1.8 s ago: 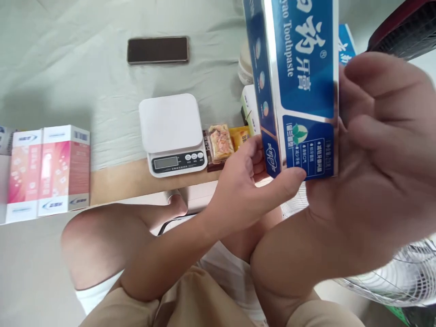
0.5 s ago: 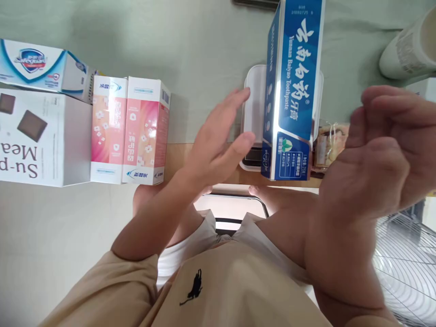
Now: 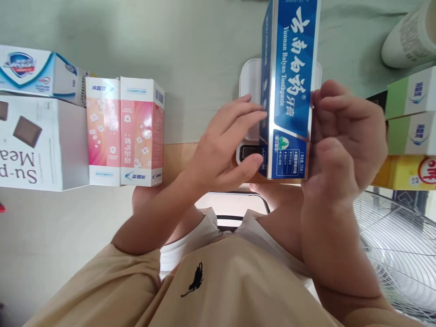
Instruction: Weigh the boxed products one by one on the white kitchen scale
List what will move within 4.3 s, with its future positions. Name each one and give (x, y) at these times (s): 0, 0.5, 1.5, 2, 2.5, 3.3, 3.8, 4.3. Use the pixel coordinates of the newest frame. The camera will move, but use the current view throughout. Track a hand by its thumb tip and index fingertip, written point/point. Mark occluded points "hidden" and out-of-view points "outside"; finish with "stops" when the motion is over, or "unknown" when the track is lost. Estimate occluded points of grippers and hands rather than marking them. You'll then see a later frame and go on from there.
blue Yunnan Baiyao toothpaste box: (290, 82) (287, 85) (81, 125) (91, 120) (93, 111) (73, 117) (75, 120) (75, 120)
left hand: (265, 162)/(273, 120) (279, 187)/(287, 118) unknown
right hand: (313, 146)/(326, 103) (286, 156)/(287, 105) (70, 175)/(47, 123) (111, 213)/(71, 146) (110, 199)/(76, 157) (109, 194)/(85, 152) (158, 192)/(106, 165) outside

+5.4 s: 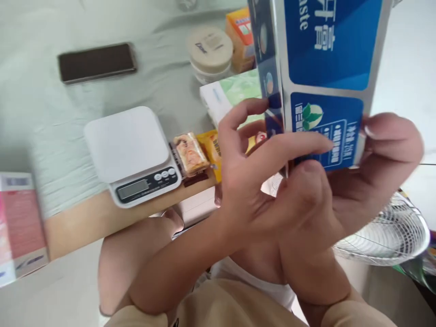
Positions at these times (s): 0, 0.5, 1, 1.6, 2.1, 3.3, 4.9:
blue Yunnan Baiyao toothpaste box: (320, 64) (74, 129) (106, 145) (106, 145) (106, 145) outside outside
left hand: (307, 161)/(327, 161) (47, 244)/(106, 190) (5, 231)/(61, 188) outside/(19, 182) (47, 213)/(63, 174) outside outside
right hand: (320, 159)/(375, 107) (108, 217)/(87, 172) unknown

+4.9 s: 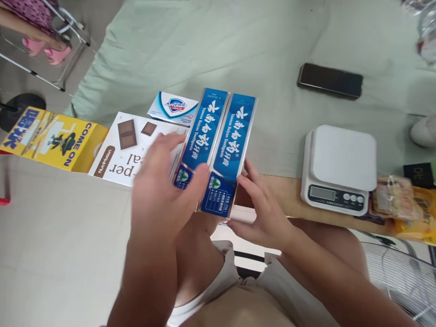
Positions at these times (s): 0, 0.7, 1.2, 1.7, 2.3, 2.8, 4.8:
blue Yunnan Baiyao toothpaste box: (232, 153) (226, 144) stops
clear-wrapped pastry snack: (395, 197) (397, 194) (381, 187) (371, 154) (296, 150) stops
left hand: (197, 166)/(190, 139) outside outside (407, 194)/(404, 181) (372, 173)/(369, 167) (372, 170)/(364, 166) (319, 157)/(316, 152)
right hand: (229, 219)/(235, 177) (412, 208)/outside (397, 200)/(407, 181) (384, 187)/(403, 165) (417, 196)/(432, 169) (360, 185)/(391, 164) unknown

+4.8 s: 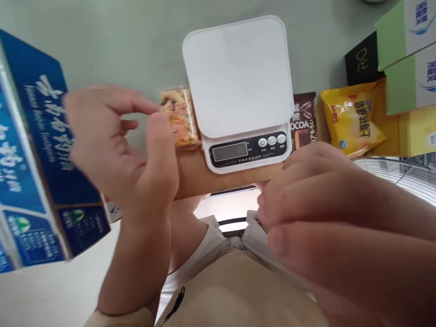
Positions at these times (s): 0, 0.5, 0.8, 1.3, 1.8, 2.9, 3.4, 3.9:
yellow sulfur soap packet: (354, 118) (354, 118) (354, 118) (354, 118) (347, 137) (240, 86) stops

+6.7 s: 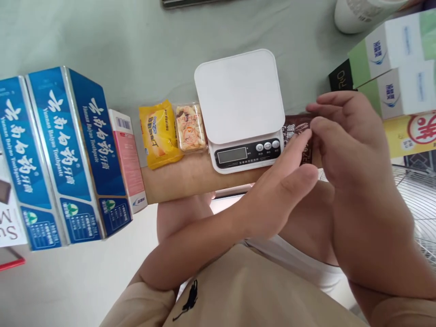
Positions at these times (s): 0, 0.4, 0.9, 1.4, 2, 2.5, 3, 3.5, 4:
brown cocoa snack packet: hidden (333, 118) (218, 105) (223, 112) (237, 112) (216, 114) (130, 145) (126, 138) (109, 136)
left hand: (308, 165)/(319, 125) (293, 158)/(293, 128) (230, 132)/(234, 109) (210, 133)/(212, 106) (201, 135)/(216, 102) (161, 139)/(177, 119) (99, 149)/(127, 120) (123, 153)/(139, 119) (155, 182)/(194, 165)

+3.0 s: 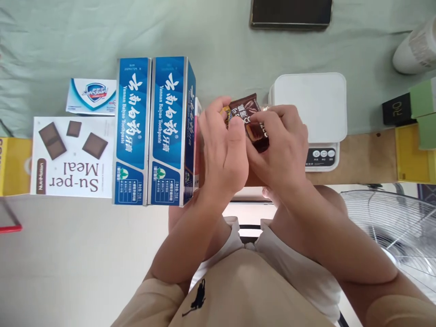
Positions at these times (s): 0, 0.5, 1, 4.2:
brown cocoa snack packet: (248, 120) (254, 113) (288, 103) hidden
light green and white toothpaste box: (426, 132) (426, 132) (426, 132) (338, 97)
left hand: (240, 116)/(235, 102) (252, 124)/(248, 103) (307, 144)/(332, 138) unknown
right hand: (244, 135)/(248, 123) (258, 137)/(251, 132) (297, 151)/(288, 140) (352, 155)/(379, 126)

